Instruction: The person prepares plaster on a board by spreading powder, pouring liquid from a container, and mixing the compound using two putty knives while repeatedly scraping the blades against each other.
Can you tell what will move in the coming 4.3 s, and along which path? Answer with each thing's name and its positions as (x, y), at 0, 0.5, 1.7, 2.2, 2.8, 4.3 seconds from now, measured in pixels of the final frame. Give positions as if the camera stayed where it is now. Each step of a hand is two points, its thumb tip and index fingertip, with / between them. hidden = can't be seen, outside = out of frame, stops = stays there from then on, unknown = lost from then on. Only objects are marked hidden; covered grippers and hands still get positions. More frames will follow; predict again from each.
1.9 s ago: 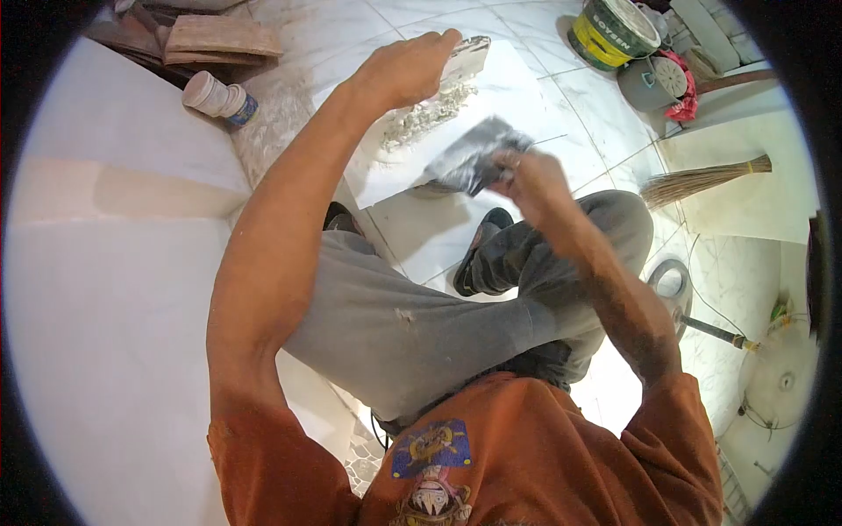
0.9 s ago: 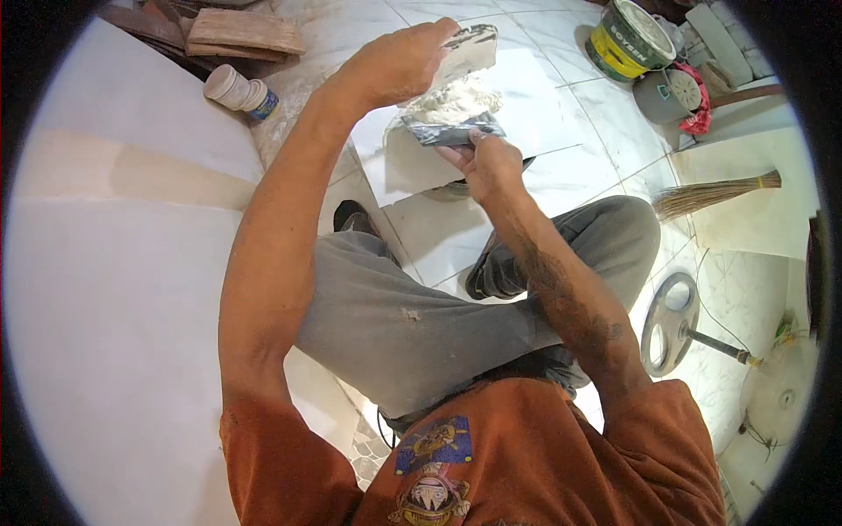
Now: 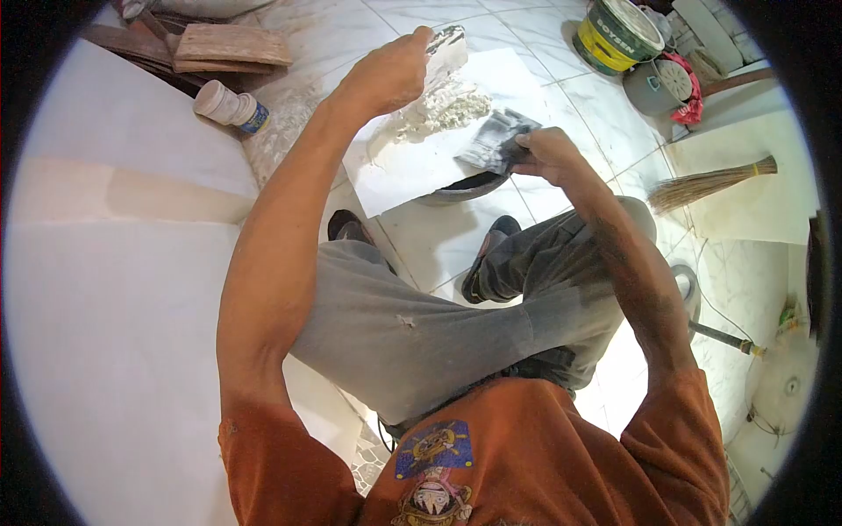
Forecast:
plaster-coated white putty knife: (446, 55) (470, 74) (474, 47) (449, 47) (456, 39) (460, 79)
dark steel putty knife: (497, 142) (467, 118) (486, 91) (513, 86) (506, 64) (463, 77)
left hand: (421, 59)/(420, 43) (445, 79)/(444, 64) (463, 77)/(452, 53) (431, 72)/(421, 52) (443, 60)/(431, 42) (422, 83)/(444, 66)
right hand: (514, 136)/(509, 138) (472, 99)/(463, 106) (487, 82)/(477, 84) (530, 79)/(519, 82) (515, 59)/(517, 71) (502, 77)/(485, 68)

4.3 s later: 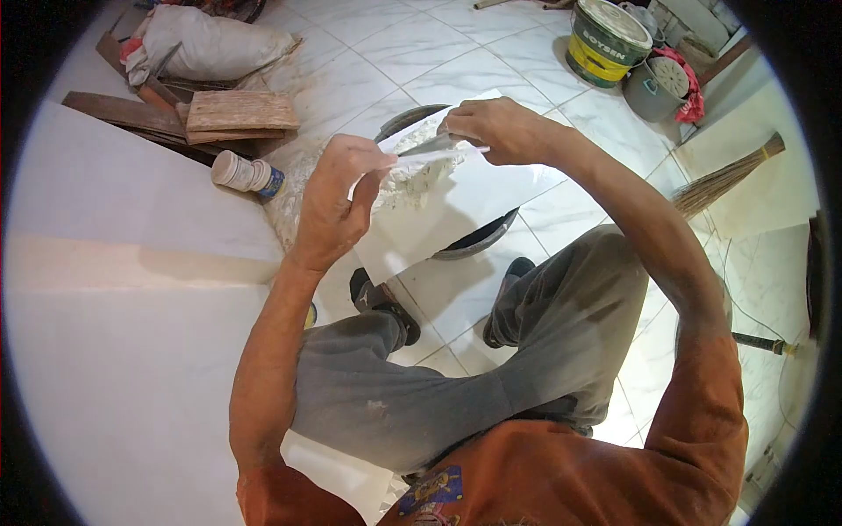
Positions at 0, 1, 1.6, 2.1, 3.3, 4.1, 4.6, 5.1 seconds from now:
plaster-coated white putty knife: (410, 163) (434, 119) (405, 120) (413, 133) (402, 173) (415, 164) (422, 130) (411, 130)
dark steel putty knife: (432, 145) (450, 124) (481, 122) (486, 114) (460, 151) (441, 130) (454, 133) (455, 150)
left hand: (379, 173)/(389, 157) (439, 157)/(420, 138) (405, 149)/(385, 135) (405, 152)/(389, 139) (357, 189)/(368, 178) (373, 180)/(378, 171) (420, 157)/(402, 143) (407, 150)/(392, 135)
right hand: (470, 136)/(451, 131) (448, 135)/(449, 145) (502, 112)/(489, 118) (507, 106)/(506, 111) (517, 156)/(500, 141) (476, 128)/(463, 119) (469, 125)/(465, 125) (479, 141)/(478, 140)

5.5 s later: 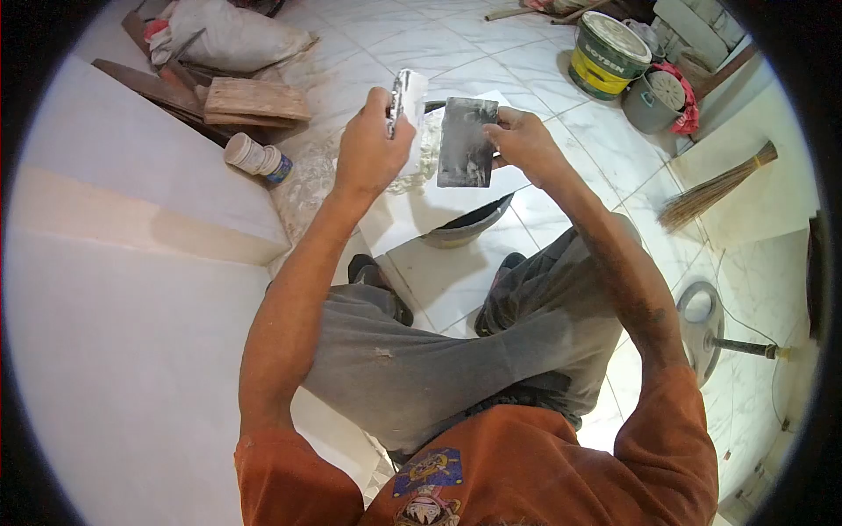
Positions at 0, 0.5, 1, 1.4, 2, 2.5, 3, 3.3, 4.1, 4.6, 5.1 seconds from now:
plaster-coated white putty knife: (410, 108) (413, 105) (438, 105) (427, 118) (428, 150) (367, 115) (403, 137) (392, 135) (386, 146) (412, 119) (375, 115)
dark steel putty knife: (467, 142) (445, 155) (447, 156) (507, 124) (443, 139) (467, 121) (450, 125) (471, 155) (444, 129) (438, 119) (487, 114)
left hand: (405, 117)/(390, 109) (415, 121)/(400, 109) (440, 123)/(426, 112) (398, 131)/(399, 118) (383, 160)/(397, 146) (354, 118)/(338, 107) (384, 122)/(387, 123) (373, 123)/(376, 121) (364, 128)/(369, 135) (395, 123)/(403, 99) (358, 115)/(357, 94)
right hand: (484, 128)/(476, 123) (463, 143)/(457, 143) (453, 136)/(452, 143) (524, 123)/(524, 117) (493, 138)/(474, 129) (480, 98)/(474, 102) (450, 102)/(444, 119) (460, 123)/(460, 139) (465, 142)/(451, 135) (460, 127)/(446, 122) (488, 97)/(495, 90)

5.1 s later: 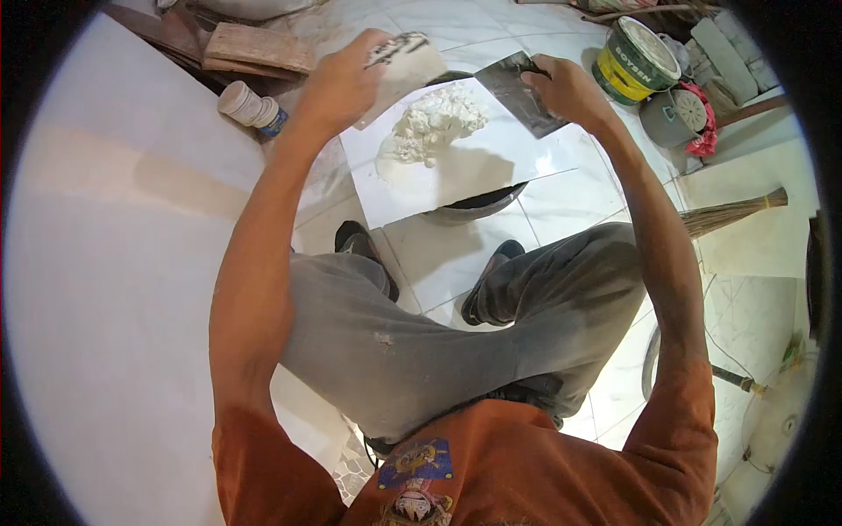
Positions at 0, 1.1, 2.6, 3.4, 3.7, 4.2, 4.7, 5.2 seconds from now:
plaster-coated white putty knife: (401, 72) hidden (404, 70) (435, 74) (438, 84) (432, 103) (366, 40) (314, 55)
dark steel putty knife: (522, 95) (374, 206) (473, 91) (512, 56) (485, 40) (469, 93) (450, 63) (411, 79)
left hand: (382, 69)/(384, 46) (205, 75)/(188, 64) (393, 73)/(369, 61) (422, 79)/(403, 60) (399, 90)/(404, 76) (383, 114)/(398, 97) (345, 56)/(323, 41) (276, 51)/(254, 44)
right hand: (528, 78)/(535, 72) (361, 196)/(352, 200) (486, 72)/(498, 78) (520, 26)/(524, 32) (492, 22)/(489, 14) (520, 94)/(502, 83) (458, 50)/(441, 45) (383, 71)/(370, 72)

